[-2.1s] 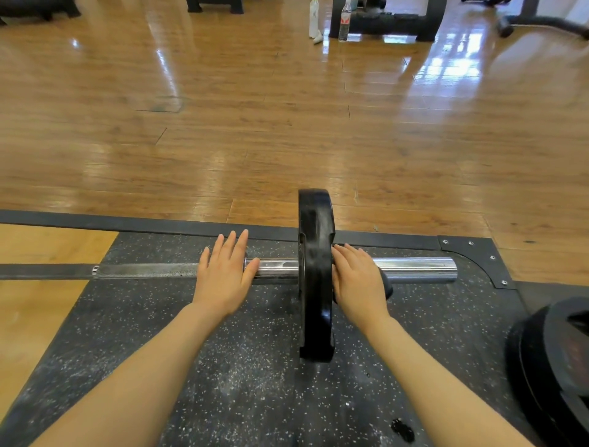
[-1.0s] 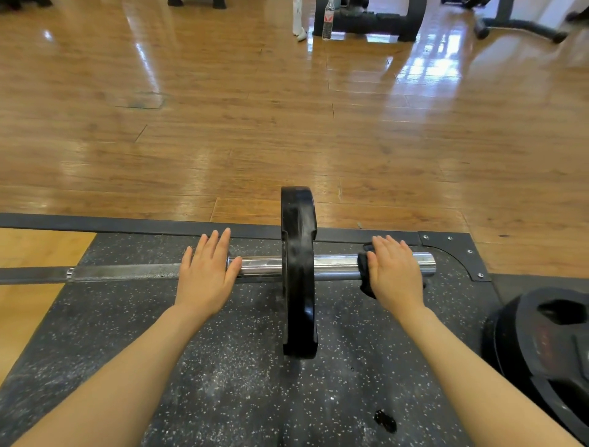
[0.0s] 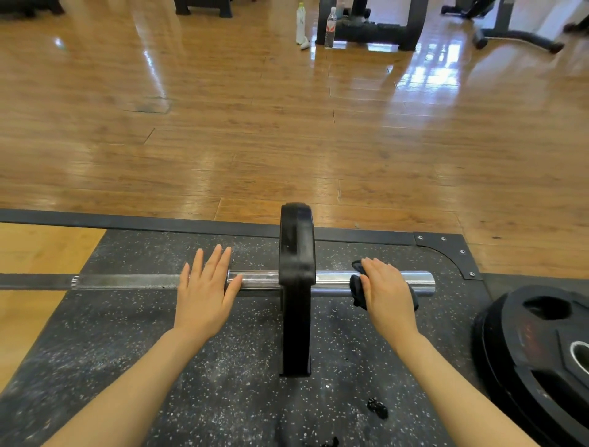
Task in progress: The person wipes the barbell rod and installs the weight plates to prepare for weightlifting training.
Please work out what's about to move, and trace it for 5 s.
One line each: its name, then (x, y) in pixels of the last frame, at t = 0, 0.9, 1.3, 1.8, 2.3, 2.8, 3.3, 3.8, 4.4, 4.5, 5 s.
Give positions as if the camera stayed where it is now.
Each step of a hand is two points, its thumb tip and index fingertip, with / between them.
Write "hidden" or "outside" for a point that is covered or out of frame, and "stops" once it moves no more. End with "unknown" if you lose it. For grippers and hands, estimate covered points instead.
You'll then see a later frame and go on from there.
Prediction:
black cleaning cloth: (359, 288) (325, 321) (381, 326) (373, 322) (400, 319) (360, 316) (394, 317) (368, 344) (369, 438) outside outside
straight steel barbell rod: (169, 281) (171, 316) (173, 313) (174, 312) (175, 310) (175, 310) (172, 311) (165, 330) (136, 406) (128, 423) outside
black weight plate: (296, 288) (294, 331) (296, 329) (294, 325) (293, 324) (294, 323) (299, 324) (301, 346) (294, 437) outside outside
left hand: (238, 275)/(226, 248) (241, 282)/(226, 256) (245, 277)/(228, 252) (245, 276)/(227, 250) (244, 273)/(224, 247) (245, 272)/(224, 246) (245, 277)/(226, 249) (243, 303)/(231, 272) (230, 409)/(219, 353) (222, 429)/(211, 363) (198, 415)/(192, 366)
right hand: (366, 276)/(364, 270) (331, 310)/(334, 303) (325, 309)/(325, 296) (379, 317)/(381, 292) (402, 307)/(405, 289) (359, 303)/(362, 285) (397, 293)/(397, 298) (378, 319)/(371, 326) (382, 416)/(379, 405) (384, 433)/(378, 432) outside

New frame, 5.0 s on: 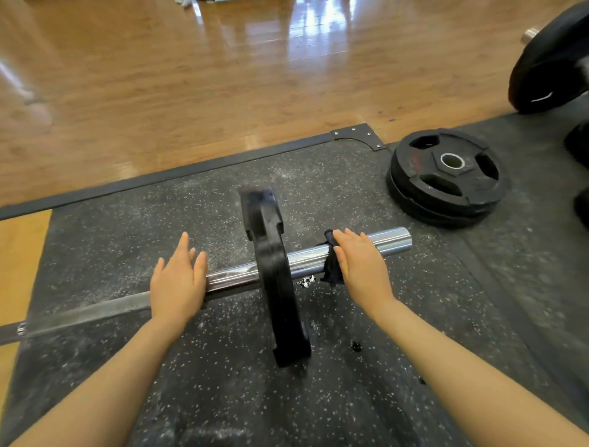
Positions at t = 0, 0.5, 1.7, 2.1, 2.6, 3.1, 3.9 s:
black cleaning cloth: (332, 260) (348, 264) (365, 269) (377, 300) (366, 319) (372, 331) (375, 352)
straight steel barbell rod: (143, 300) (142, 304) (138, 318) (119, 351) (129, 372) (138, 387) (148, 414)
black weight plate: (275, 275) (277, 280) (280, 291) (285, 323) (291, 348) (295, 384) (300, 411)
left hand: (200, 253)/(183, 233) (200, 259)/(185, 235) (205, 272)/(186, 250) (219, 298)/(210, 286) (223, 301)/(221, 280) (299, 271)/(283, 238) (287, 275)/(283, 249)
right hand: (339, 245)/(334, 244) (296, 248)/(301, 262) (369, 243)/(372, 262) (380, 268)/(385, 291) (365, 302)/(370, 287) (376, 306)/(377, 314) (378, 324)/(378, 335)

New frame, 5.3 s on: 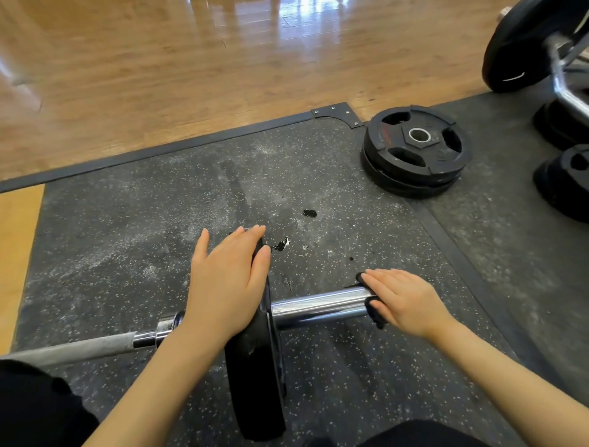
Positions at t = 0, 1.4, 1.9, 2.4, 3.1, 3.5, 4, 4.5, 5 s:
black cleaning cloth: (374, 306) (364, 275) (340, 272) (315, 245) (300, 205) (297, 197) (282, 200) (285, 207) (250, 193)
straight steel barbell rod: (138, 340) (210, 285) (132, 286) (99, 238) (124, 165) (197, 147) (183, 216) stops
black weight plate: (255, 348) (251, 299) (251, 308) (247, 256) (246, 215) (241, 204) (241, 205) (249, 223) (247, 240)
left hand: (263, 246)/(265, 228) (254, 190)/(250, 178) (274, 206)/(271, 199) (256, 150)/(255, 150) (240, 127)/(244, 137) (238, 117)/(239, 132) (241, 119)/(246, 122) (244, 133)/(245, 129) (248, 153)/(245, 140)
right hand: (371, 291)/(368, 276) (298, 281)/(303, 270) (333, 258)/(337, 251) (314, 219)/(322, 237) (299, 181)/(306, 197) (294, 174)/(302, 189) (284, 163)/(282, 176) (302, 168)/(290, 175) (256, 188)/(250, 179)

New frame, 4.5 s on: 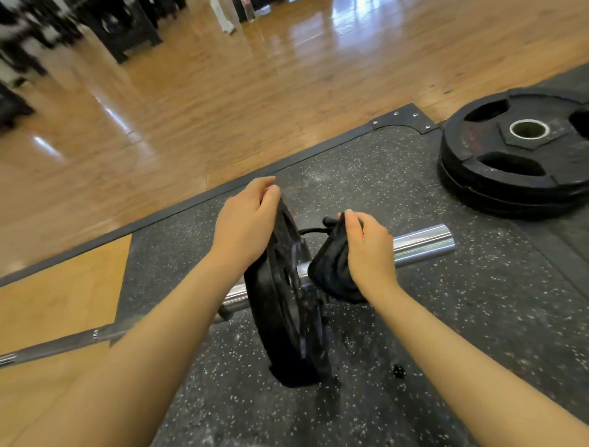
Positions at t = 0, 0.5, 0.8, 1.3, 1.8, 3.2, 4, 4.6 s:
black cleaning cloth: (333, 263) (287, 249) (292, 273) (287, 254) (317, 321) (343, 312) (324, 238) hidden
black weight plate: (285, 290) (283, 321) (279, 316) (280, 313) (285, 304) (285, 295) (273, 286) (104, 142)
left hand: (271, 183)/(275, 175) (274, 210)/(272, 191) (274, 209)/(271, 189) (268, 210)/(263, 185) (273, 198)/(258, 176) (271, 186)/(255, 165) (271, 184)/(258, 162) outside
right hand: (351, 212)/(337, 220) (292, 245)/(288, 230) (289, 291)/(294, 259) (288, 260)/(289, 232) (322, 331)/(319, 303) (342, 309)/(348, 280) (323, 250)/(325, 224) unknown

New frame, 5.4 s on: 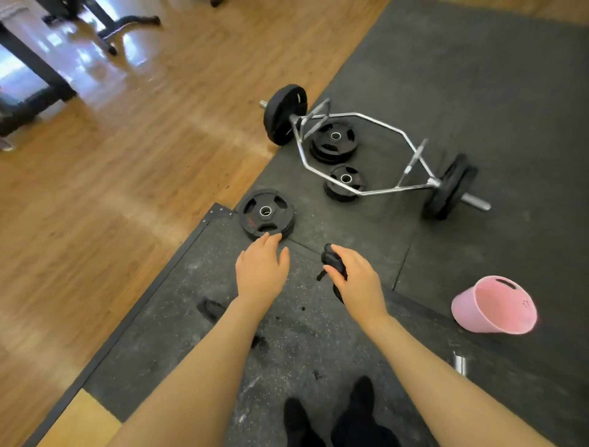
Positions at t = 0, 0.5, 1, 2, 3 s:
black cleaning cloth: (333, 265) (500, 250) (576, 233) outside (518, 299)
left hand: (284, 246)/(277, 231) (465, 216)/(458, 198) (552, 191)/(550, 182) outside (529, 274)/(537, 280)
right hand: (326, 267)/(331, 247) (495, 254)/(506, 236) (569, 232)/(584, 224) outside (512, 296)/(527, 300)

